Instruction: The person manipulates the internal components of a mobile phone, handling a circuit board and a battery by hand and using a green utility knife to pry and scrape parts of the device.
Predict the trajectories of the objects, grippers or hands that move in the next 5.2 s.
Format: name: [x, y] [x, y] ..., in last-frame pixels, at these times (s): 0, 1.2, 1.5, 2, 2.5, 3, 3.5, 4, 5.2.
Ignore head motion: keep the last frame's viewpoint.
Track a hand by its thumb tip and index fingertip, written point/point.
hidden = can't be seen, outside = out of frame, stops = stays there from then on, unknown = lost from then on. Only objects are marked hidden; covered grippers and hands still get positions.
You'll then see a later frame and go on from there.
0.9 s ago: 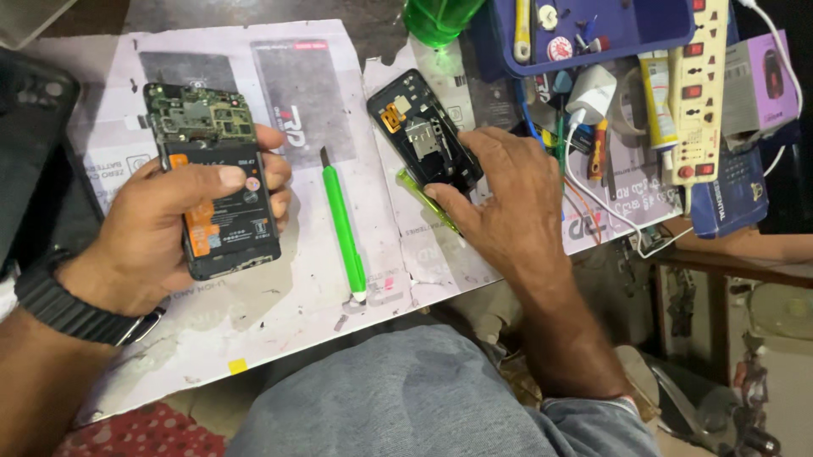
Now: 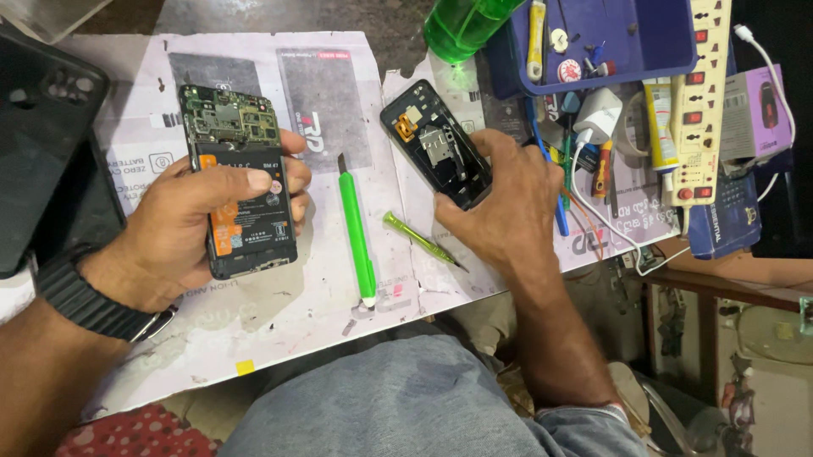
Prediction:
opened phone with exposed battery and circuit board: [238, 180] [230, 182] [225, 179] [215, 198] [178, 226] [171, 223] [203, 196] [213, 225] [209, 174]
black phone frame with orange flex cable: [438, 143] [381, 111] stops
left hand: [262, 184]/[299, 146] [257, 184]/[293, 147] [253, 182]/[284, 147] [236, 193]/[260, 158] [186, 193]/[225, 179] [179, 179]/[213, 168] [209, 185]/[236, 158] [260, 178]/[282, 152] [232, 176]/[269, 138]
right hand: [442, 198]/[476, 138] [403, 207]/[445, 158] [518, 209]/[534, 188] [509, 211]/[525, 184] [588, 189]/[591, 176] [622, 189]/[630, 181] [624, 180]/[632, 165] [604, 174]/[611, 162] [600, 164]/[615, 169]

